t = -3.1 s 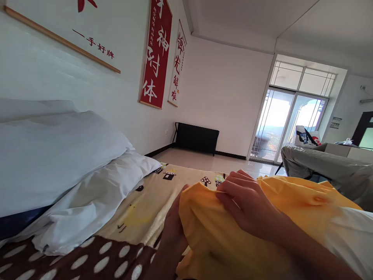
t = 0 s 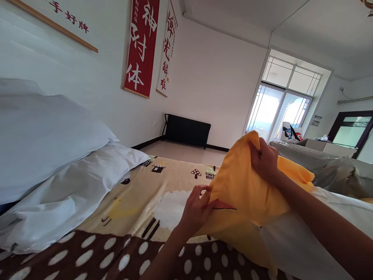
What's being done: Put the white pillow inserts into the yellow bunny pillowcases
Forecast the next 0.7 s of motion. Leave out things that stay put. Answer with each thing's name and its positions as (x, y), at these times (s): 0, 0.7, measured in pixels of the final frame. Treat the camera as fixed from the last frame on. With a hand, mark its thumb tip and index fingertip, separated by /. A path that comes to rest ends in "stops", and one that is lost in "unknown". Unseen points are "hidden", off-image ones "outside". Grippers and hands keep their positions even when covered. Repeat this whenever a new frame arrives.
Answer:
yellow bunny pillowcase: (248, 193) (246, 205)
white pillow insert: (303, 237) (308, 247)
left hand: (214, 201)/(217, 198) (201, 191)/(202, 200)
right hand: (252, 147)/(249, 146) (245, 167)/(234, 167)

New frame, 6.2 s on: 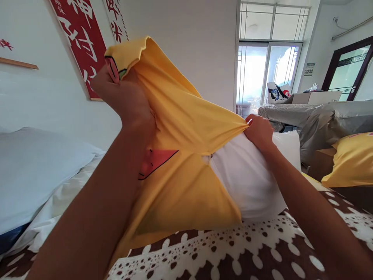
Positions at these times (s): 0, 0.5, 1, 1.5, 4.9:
yellow bunny pillowcase: (175, 140) (162, 129) (153, 164) (154, 163) (212, 139)
white pillow insert: (248, 179) (243, 169) (224, 189) (233, 183) (218, 191)
left hand: (123, 72)/(115, 77) (110, 88)/(104, 88) (121, 139)/(109, 134) (195, 174)/(193, 162) unknown
right hand: (247, 126)/(245, 124) (253, 121)/(253, 117) (213, 146)/(208, 145) (193, 159)/(197, 165) (242, 153)/(247, 153)

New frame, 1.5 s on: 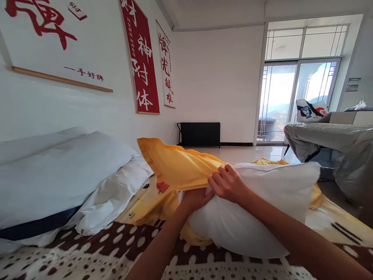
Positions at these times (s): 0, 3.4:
yellow bunny pillowcase: (178, 173) (232, 156)
white pillow insert: (254, 210) (235, 215)
right hand: (213, 175)/(216, 182) (265, 176)/(270, 177)

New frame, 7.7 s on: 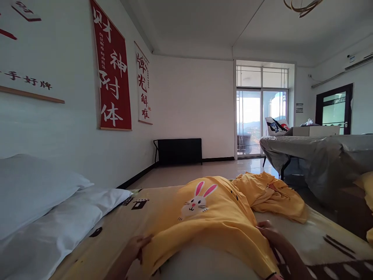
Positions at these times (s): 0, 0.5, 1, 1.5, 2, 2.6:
yellow bunny pillowcase: (207, 216) (204, 223) (203, 221) (197, 219) (199, 223) (205, 218)
left hand: (157, 224)/(150, 242) (148, 259)/(136, 265) (158, 224)/(158, 229) unknown
right hand: (257, 223)/(258, 226) (265, 225)/(265, 230) (238, 227)/(233, 214) (232, 239)/(235, 250) (241, 255)/(242, 262) (239, 256)/(240, 257)

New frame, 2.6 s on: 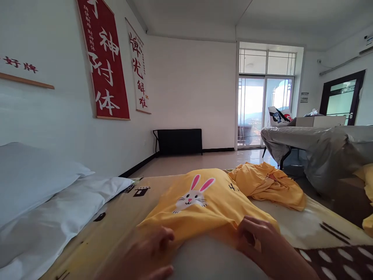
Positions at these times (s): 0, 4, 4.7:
yellow bunny pillowcase: (204, 206) (204, 184) (204, 184)
white pillow insert: (207, 258) (203, 213) (207, 225)
left hand: (167, 259)/(169, 241) (139, 208)/(141, 205) (183, 232)/(186, 254)
right hand: (238, 244)/(238, 244) (265, 194)/(265, 193) (233, 223)/(231, 235)

